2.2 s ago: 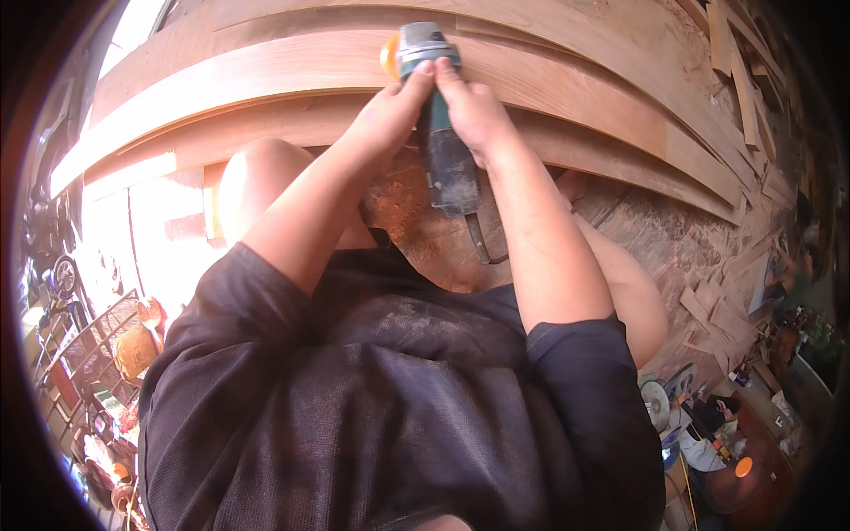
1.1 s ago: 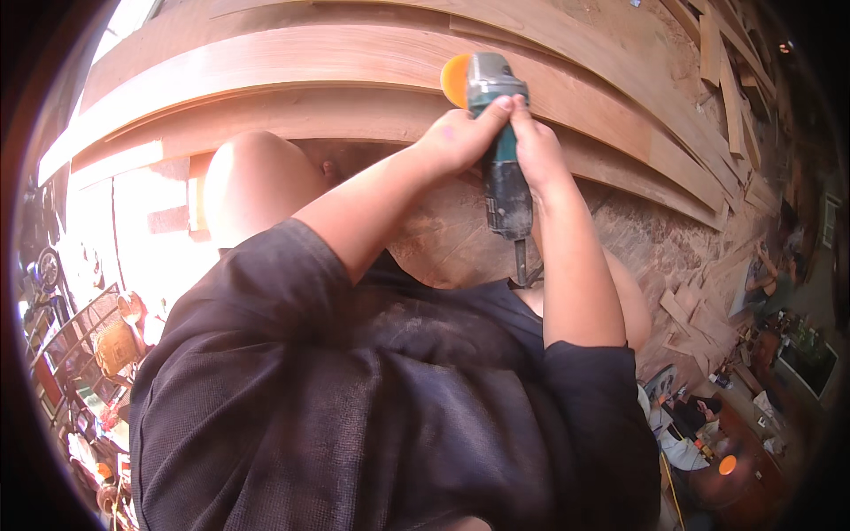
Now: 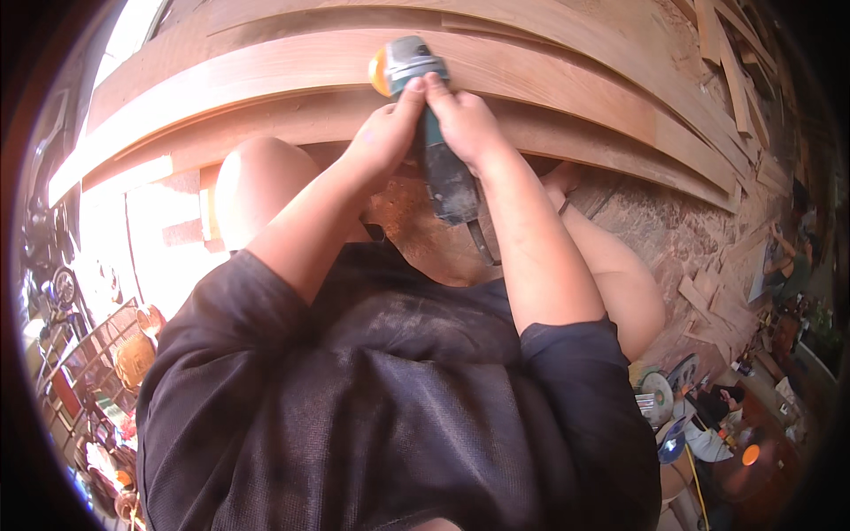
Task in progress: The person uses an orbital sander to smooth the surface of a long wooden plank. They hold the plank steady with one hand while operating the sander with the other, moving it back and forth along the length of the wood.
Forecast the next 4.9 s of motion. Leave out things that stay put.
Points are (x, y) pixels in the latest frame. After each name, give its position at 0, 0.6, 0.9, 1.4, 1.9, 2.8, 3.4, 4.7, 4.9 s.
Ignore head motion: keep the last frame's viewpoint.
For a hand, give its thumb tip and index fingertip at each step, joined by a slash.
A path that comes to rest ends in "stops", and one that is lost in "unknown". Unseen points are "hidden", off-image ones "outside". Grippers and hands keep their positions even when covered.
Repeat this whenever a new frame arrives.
green corded sander with orange disc: (434, 130) (578, 131) (449, 93) (591, 126) (449, 96) (560, 135) (620, 157) (560, 143) (451, 126)
left hand: (423, 77)/(431, 116) (603, 90)/(568, 122) (444, 38)/(443, 80) (604, 85)/(579, 121) (444, 47)/(448, 82) (568, 92)/(546, 119) (638, 128)/(609, 152) (570, 107)/(541, 136) (439, 77)/(437, 111)
right hand: (435, 76)/(428, 109) (603, 94)/(567, 98) (452, 34)/(441, 73) (606, 86)/(573, 101) (450, 39)/(444, 77) (578, 90)/(546, 110) (641, 122)/(612, 133) (583, 102)/(546, 115) (447, 72)/(442, 107)

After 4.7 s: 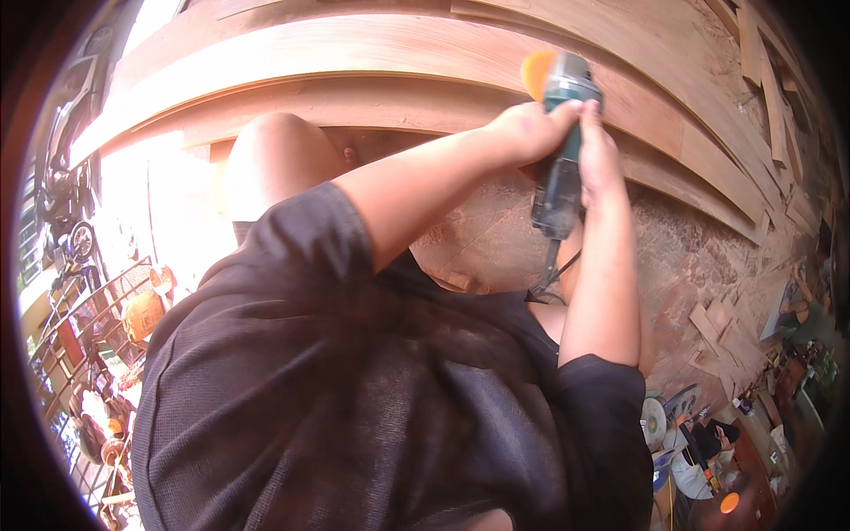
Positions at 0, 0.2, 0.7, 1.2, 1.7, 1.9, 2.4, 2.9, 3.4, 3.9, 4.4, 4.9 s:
green corded sander with orange disc: (566, 143) (444, 116) (599, 157) (459, 99) (614, 148) (617, 155) (476, 86) (629, 140) (436, 99) (635, 169) (474, 129) (624, 184)
left hand: (577, 104)/(548, 134) (428, 65)/(434, 100) (617, 121)/(584, 147) (443, 47)/(445, 93) (627, 107)/(594, 137) (639, 112)/(604, 136) (464, 33)/(464, 74) (650, 100)/(611, 130) (424, 46)/(437, 71) (655, 132)/(618, 158) (462, 84)/(459, 111) (645, 155)/(606, 170)
right hand: (594, 100)/(556, 112) (437, 59)/(439, 96) (627, 119)/(589, 124) (457, 40)/(449, 77) (636, 105)/(601, 119) (645, 114)/(603, 113) (471, 24)/(465, 58) (658, 102)/(617, 103) (432, 39)/(443, 76) (666, 132)/(625, 133) (473, 73)/(470, 107) (655, 152)/(625, 151)

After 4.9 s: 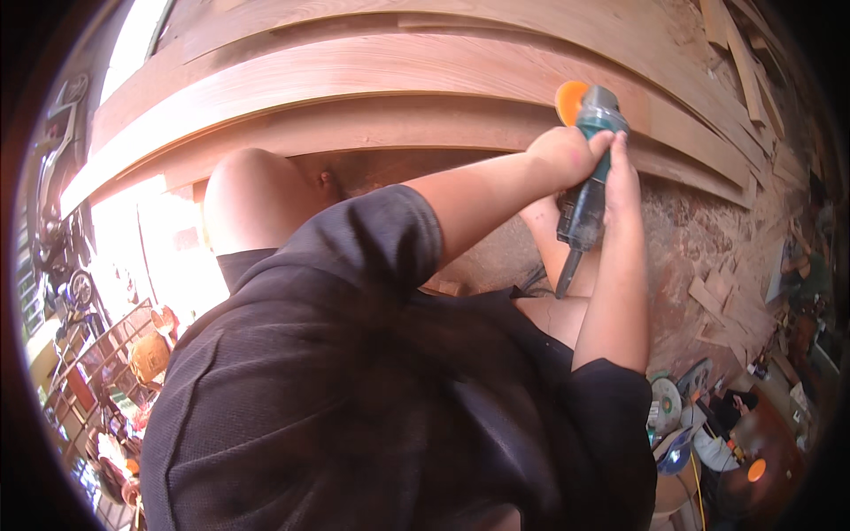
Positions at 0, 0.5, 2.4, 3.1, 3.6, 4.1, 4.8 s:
green corded sander with orange disc: (594, 170) (642, 179) (601, 165) (549, 134) (476, 104) (511, 113) (566, 122)
long pinkish wooden plank: (319, 69) (232, 97) (252, 85) (261, 84) stops
left hand: (609, 137)/(574, 159) (477, 106)/(488, 54) (399, 94)/(382, 42) (566, 80)/(549, 117) (457, 49)/(472, 83) (514, 59)/(503, 97) (578, 71)/(556, 108)
right hand: (621, 132)/(592, 137) (689, 184)/(638, 145) (666, 167)/(598, 131) (571, 90)/(538, 98) (469, 48)/(451, 81) (522, 60)/(493, 84) (581, 76)/(549, 89)

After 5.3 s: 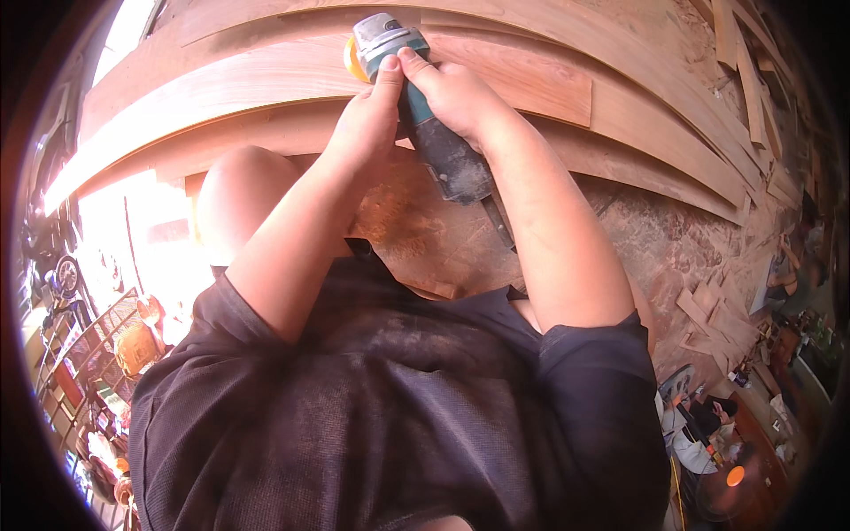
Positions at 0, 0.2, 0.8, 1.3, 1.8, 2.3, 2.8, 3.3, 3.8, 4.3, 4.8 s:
green corded sander with orange disc: (421, 112) (517, 116) (448, 131) (564, 154) (395, 145) (584, 179) (424, 153) (570, 169) (431, 133) (563, 134) (473, 114)
left hand: (391, 53)/(415, 84) (511, 58)/(509, 104) (438, 77)/(441, 108) (578, 110)/(548, 142) (364, 94)/(393, 114) (602, 140)/(568, 164) (412, 97)/(426, 123) (607, 133)/(568, 148) (414, 73)/(423, 95) (594, 90)/(561, 112) (464, 56)/(471, 87)
right hand: (401, 51)/(398, 88) (521, 58)/(497, 91) (447, 74)/(436, 103) (587, 109)/(545, 119) (370, 90)/(393, 112) (612, 140)/(575, 143) (414, 96)/(430, 118) (610, 135)/(571, 137) (427, 73)/(438, 92) (596, 92)/(563, 104) (477, 56)/(462, 76)

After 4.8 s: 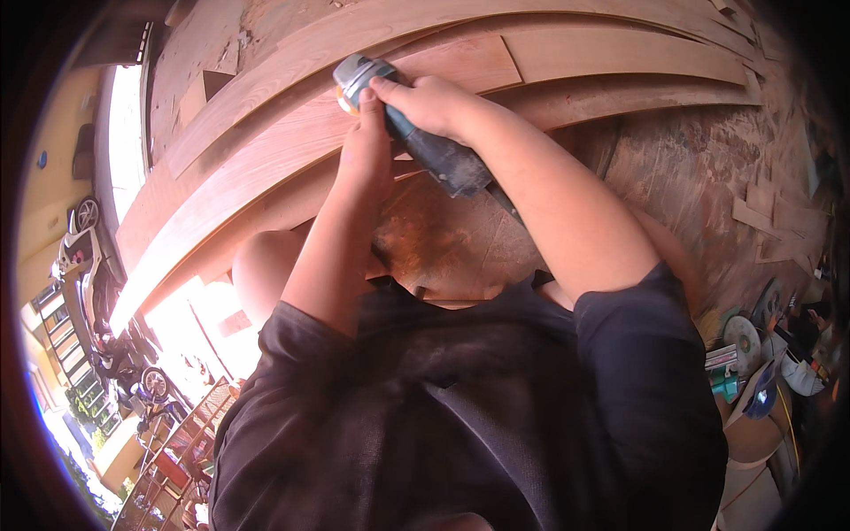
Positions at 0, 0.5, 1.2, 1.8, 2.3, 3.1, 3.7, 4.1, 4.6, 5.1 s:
green corded sander with orange disc: (408, 131) (484, 112) (520, 98) (372, 146) (504, 92) (531, 95) (363, 153) (523, 103) (396, 176) (508, 138)
left hand: (365, 91)/(400, 108) (463, 59)/(470, 95) (500, 47)/(502, 86) (326, 115)/(362, 120) (486, 40)/(497, 83) (515, 44)/(509, 83) (322, 118)/(360, 130) (511, 53)/(509, 89) (354, 142)/(387, 151) (496, 87)/(497, 115)
right hand: (374, 85)/(385, 104) (471, 56)/(463, 87) (508, 43)/(495, 75) (330, 109)/(357, 120) (498, 35)/(488, 66) (524, 38)/(512, 71) (321, 114)/(354, 119) (521, 48)/(510, 78) (357, 137)/(387, 140) (506, 86)/(493, 112)

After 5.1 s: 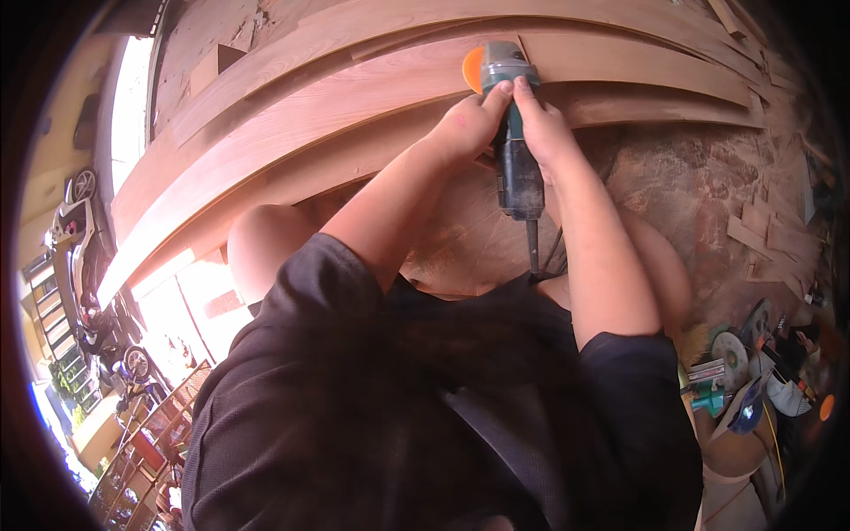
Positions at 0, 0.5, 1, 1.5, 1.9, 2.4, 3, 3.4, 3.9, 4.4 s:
green corded sander with orange disc: (514, 130) (443, 157) (473, 132) (441, 141) (479, 118) (386, 141) (433, 99) (441, 78) (746, 231) (749, 215)
long pinkish wooden plank: (252, 142) (252, 142) (252, 142) (252, 142) (252, 142) (252, 142) (252, 142) (235, 150) (312, 93) (341, 106)
left hand: (508, 79)/(505, 109) (415, 120)/(438, 133) (459, 82)/(464, 112) (413, 99)/(430, 118) (472, 63)/(479, 100) (350, 104)/(382, 120) (403, 55)/(422, 84) (273, 169)/(247, 125) (263, 162)/(261, 97) (574, 75)/(576, 32)
right hand: (517, 80)/(501, 106) (421, 114)/(447, 131) (469, 76)/(460, 108) (420, 88)/(440, 117) (481, 65)/(471, 93) (357, 99)/(395, 114) (417, 48)/(420, 82) (467, 13)/(424, 58) (774, 265)/(760, 202) (779, 251)/(767, 179)

